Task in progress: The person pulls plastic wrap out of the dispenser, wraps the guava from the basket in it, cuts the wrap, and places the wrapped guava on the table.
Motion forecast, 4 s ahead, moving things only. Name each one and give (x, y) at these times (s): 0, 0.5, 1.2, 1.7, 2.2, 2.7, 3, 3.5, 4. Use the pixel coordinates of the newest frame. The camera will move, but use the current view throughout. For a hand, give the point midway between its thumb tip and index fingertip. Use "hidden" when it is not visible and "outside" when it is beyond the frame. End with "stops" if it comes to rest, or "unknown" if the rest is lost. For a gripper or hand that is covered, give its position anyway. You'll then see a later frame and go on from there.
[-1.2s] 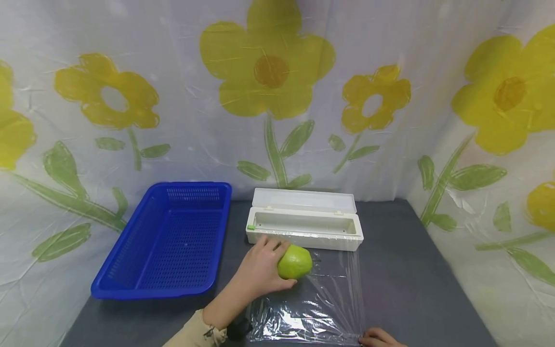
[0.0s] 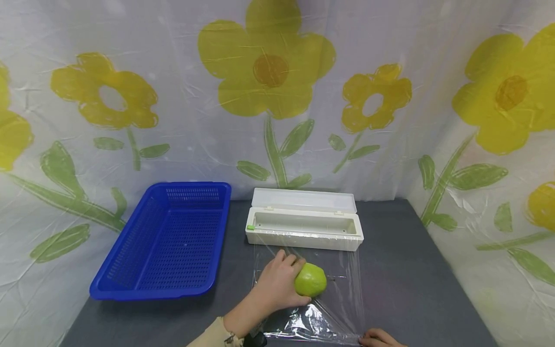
left hand: (302, 278) (303, 283) (304, 285) (307, 285) (285, 269) (260, 314) (255, 328) (249, 327) (250, 322)

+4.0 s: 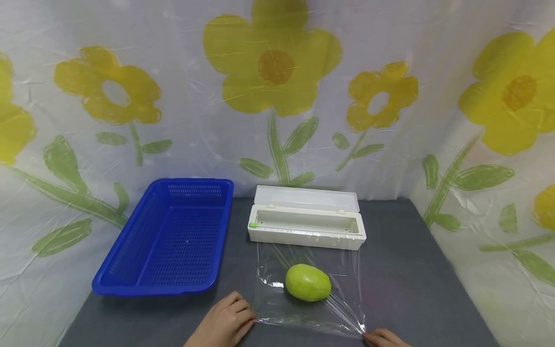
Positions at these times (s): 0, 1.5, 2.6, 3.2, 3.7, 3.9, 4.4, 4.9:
clear plastic wrap: (310, 290) (311, 273) stops
left hand: (252, 319) (255, 280) (260, 270) (259, 275) (260, 279) (260, 279) (261, 279) (258, 288)
right hand: (357, 340) (365, 299) (349, 277) (344, 282) (339, 286) (338, 287) stops

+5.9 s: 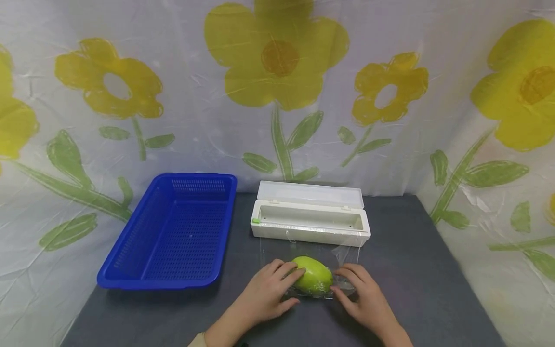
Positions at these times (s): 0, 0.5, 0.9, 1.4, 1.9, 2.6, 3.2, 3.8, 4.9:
green guava: (310, 275) (309, 273) (309, 270) (309, 269) (310, 267) (311, 263) (313, 261) (312, 257) (311, 252)
clear plastic wrap: (312, 266) (310, 259) (310, 258) (310, 257) (310, 256) (311, 254) (312, 253) (312, 251) (310, 246)
left hand: (297, 285) (301, 281) (301, 272) (304, 266) (305, 272) (303, 264) (301, 256) stops
right hand: (326, 280) (308, 282) (308, 276) (306, 276) (307, 275) (309, 266) (311, 264) (309, 263) (309, 255)

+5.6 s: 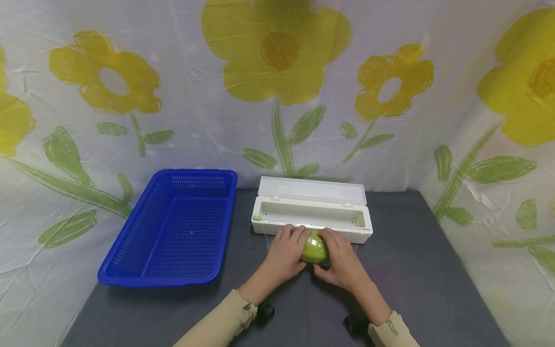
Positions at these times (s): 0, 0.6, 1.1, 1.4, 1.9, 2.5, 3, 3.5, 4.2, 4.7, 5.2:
green guava: (314, 247) (314, 246) (314, 245) (313, 244) (315, 243) (319, 236) (322, 224) (323, 206) (326, 190) (327, 180) (327, 170)
clear plastic wrap: (313, 242) (313, 241) (314, 240) (313, 239) (315, 239) (319, 234) (322, 224) (323, 207) (325, 196) (323, 194) (320, 195)
left hand: (304, 245) (304, 246) (308, 242) (305, 242) (305, 242) (307, 235) (309, 222) (310, 207) (314, 190) (315, 180) (316, 169)
right hand: (310, 249) (309, 250) (311, 245) (311, 245) (312, 244) (315, 236) (318, 224) (319, 207) (323, 191) (324, 181) (325, 171)

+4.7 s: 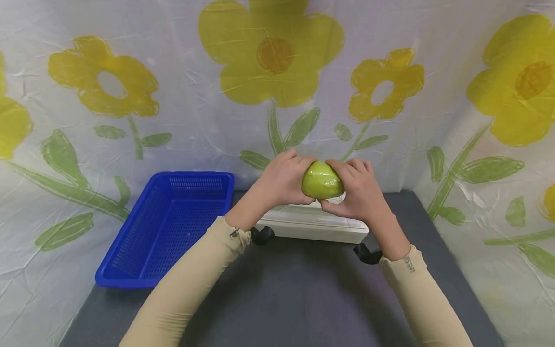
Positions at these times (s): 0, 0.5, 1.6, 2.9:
green guava: (322, 180) (322, 171) (324, 159) hidden
left hand: (310, 180) (311, 170) (313, 159) unknown
right hand: (319, 181) (319, 172) (322, 160) unknown

